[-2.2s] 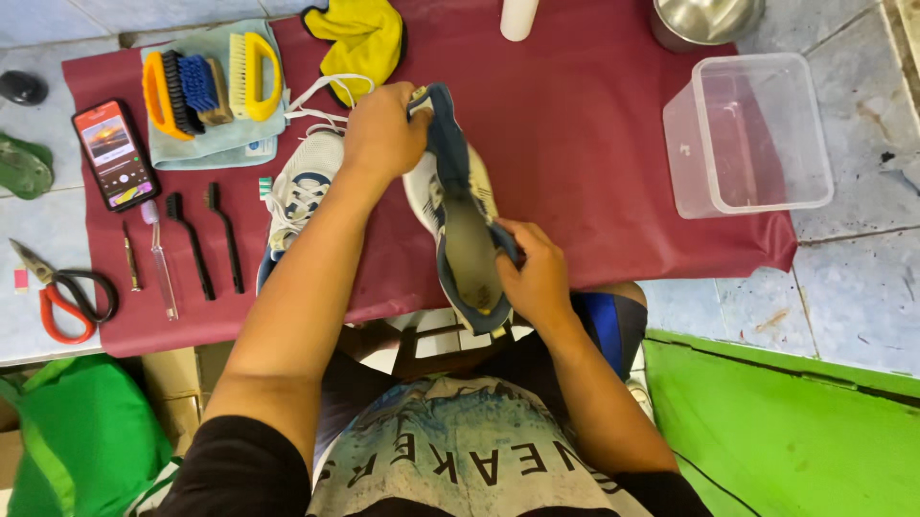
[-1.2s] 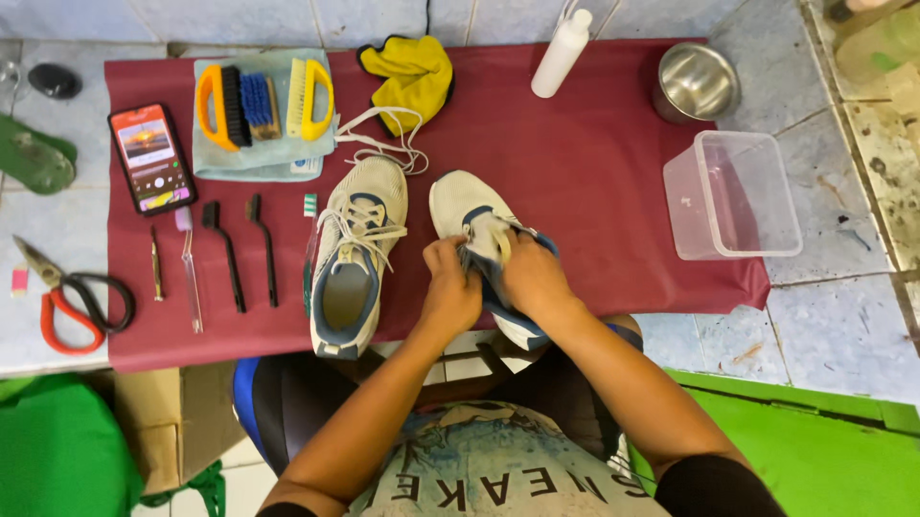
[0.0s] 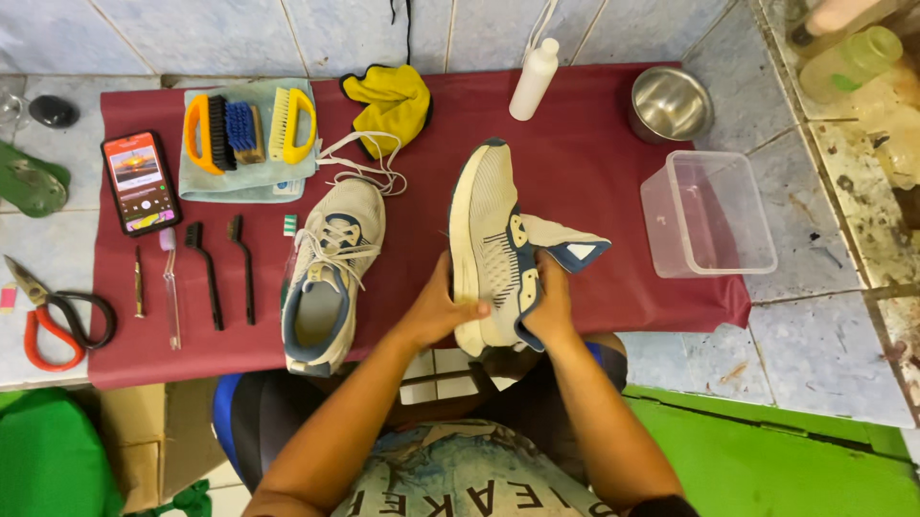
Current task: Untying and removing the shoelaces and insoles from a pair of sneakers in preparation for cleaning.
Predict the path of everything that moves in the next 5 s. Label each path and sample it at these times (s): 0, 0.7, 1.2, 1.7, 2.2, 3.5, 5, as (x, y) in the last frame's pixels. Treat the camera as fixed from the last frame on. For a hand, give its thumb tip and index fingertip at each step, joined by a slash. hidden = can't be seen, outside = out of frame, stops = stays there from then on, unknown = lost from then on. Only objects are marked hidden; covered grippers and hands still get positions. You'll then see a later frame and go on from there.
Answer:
white and navy sneaker: (493, 256) (483, 281) (389, 245) (489, 255) (482, 263) stops
cream insole with orange underside: hidden (574, 280) (653, 288) (625, 294) (566, 260) (539, 238) (539, 238)
white shoelace: (333, 253) (333, 253) (333, 253) (333, 253) (333, 253) (344, 249) (317, 268)
left hand: (505, 321)/(461, 252) (470, 302)/(441, 249) (372, 279)/(360, 246) (466, 259)/(482, 258) (452, 282)/(461, 275) (328, 295)/(322, 251) (142, 266)/(166, 256)
right hand: (516, 280)/(518, 270) (573, 298)/(565, 292) (652, 338)/(658, 316) (635, 341)/(655, 276) (556, 297)/(584, 251) (354, 290)/(366, 277) (414, 244)/(407, 252)

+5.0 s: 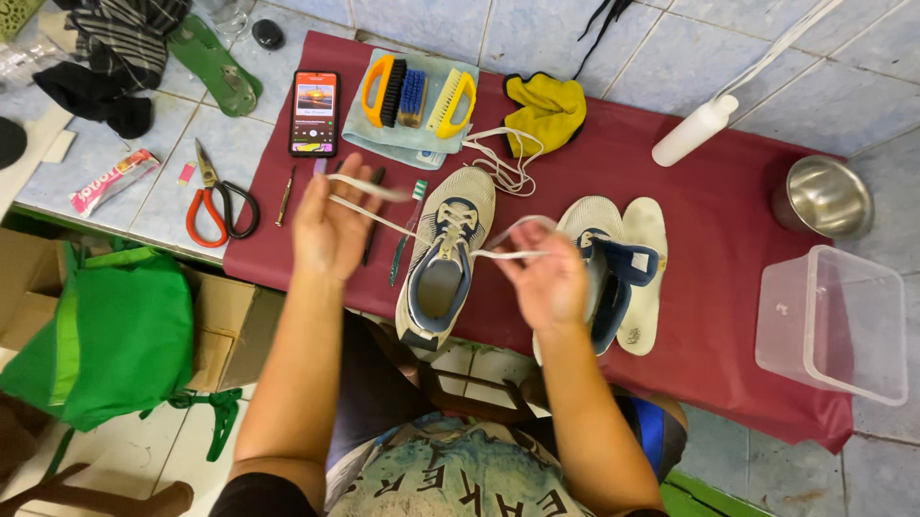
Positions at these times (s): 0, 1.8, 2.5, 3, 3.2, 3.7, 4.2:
white and navy sneaker: (446, 258) (446, 258) (452, 263) (453, 261) (457, 270) stops
white shoelace: (454, 237) (459, 252) (460, 246) (456, 246) (461, 254) (467, 240) (491, 269)
left hand: (325, 183)/(345, 181) (346, 82)/(301, 44) (442, 285)/(454, 254) (425, 288)/(439, 264) (444, 308)/(458, 273) (478, 277)/(483, 274) (475, 284)/(489, 270)
right hand: (552, 246)/(544, 251) (739, 447)/(739, 417) (468, 301)/(484, 265) (482, 291)/(489, 276) (489, 290)/(494, 283) (501, 285)/(504, 286) (496, 289)/(508, 267)

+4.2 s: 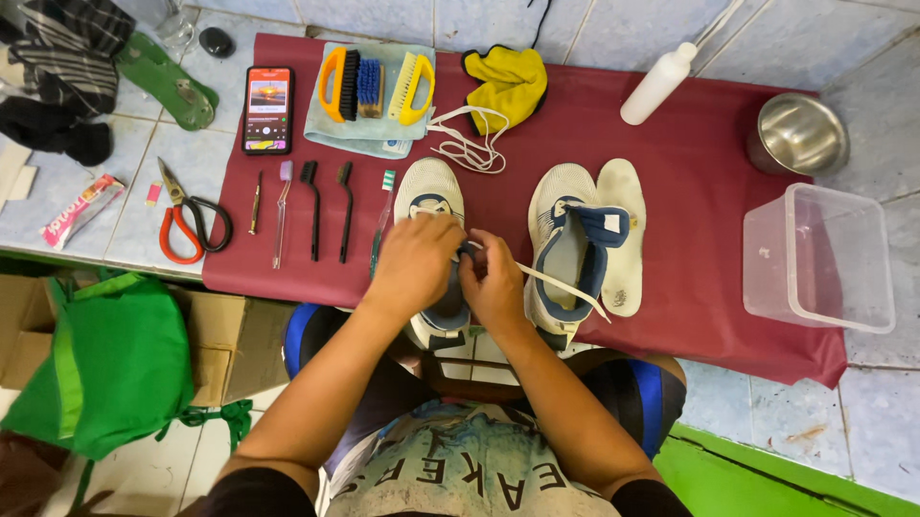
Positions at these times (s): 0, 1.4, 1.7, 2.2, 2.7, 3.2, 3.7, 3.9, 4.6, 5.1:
white shoelace: (463, 244) (437, 221) (408, 231) (430, 215) (439, 236) (438, 232) (440, 252) (438, 248) (444, 239) (436, 232)
left hand: (446, 260)/(457, 244) (437, 251)/(438, 252) (337, 220)/(339, 222) (462, 265)/(462, 252) (433, 255)/(426, 256) (444, 277)/(443, 276) (418, 269)/(413, 282) (411, 258)/(407, 270) (434, 275)/(440, 249) (420, 268)/(422, 249)
right hand: (468, 262)/(476, 238) (465, 261)/(473, 259) (468, 261)/(473, 259) (468, 262)/(472, 252) (464, 264)/(467, 250) (462, 264)/(474, 250) (470, 267)/(472, 261) (468, 266)/(471, 262) (471, 270)/(476, 262) (434, 269)/(444, 242)

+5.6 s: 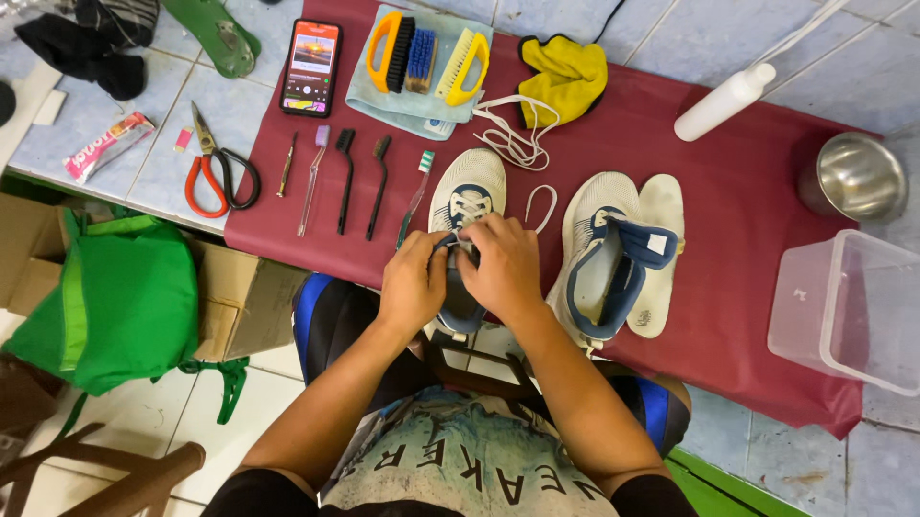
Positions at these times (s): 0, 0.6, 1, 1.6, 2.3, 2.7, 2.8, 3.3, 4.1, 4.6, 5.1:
white and navy sneaker: (464, 238) (466, 248) (462, 242) (488, 250) (494, 254) (489, 250) (489, 246) (489, 241) (480, 248) (490, 258) (490, 258)
white shoelace: (470, 215) (471, 234) (469, 222) (496, 250) (535, 256) (529, 236) (503, 230) (499, 221) (515, 237) stops
pink snack packet: (109, 146) (109, 146) (109, 146) (109, 146) (109, 146) (109, 146) (109, 146) (109, 146) (109, 146) (109, 146) (146, 113)
left hand: (443, 256)/(451, 245) (445, 260)/(449, 254) (444, 262)/(443, 259) (448, 264)/(449, 259) (464, 266)/(467, 259) (465, 260)/(466, 251) (467, 260)/(471, 253) (464, 256)/(471, 249) (447, 243)/(444, 235) (109, 160)/(79, 114) (175, 155)/(175, 159)
right hand: (462, 261)/(464, 247) (481, 236)/(483, 238) (459, 275)/(475, 285) (603, 266)/(546, 272) (661, 307)/(602, 314) (604, 240)/(614, 224) (558, 232)/(558, 228) (479, 261)/(482, 263) (606, 237)/(613, 233) unknown

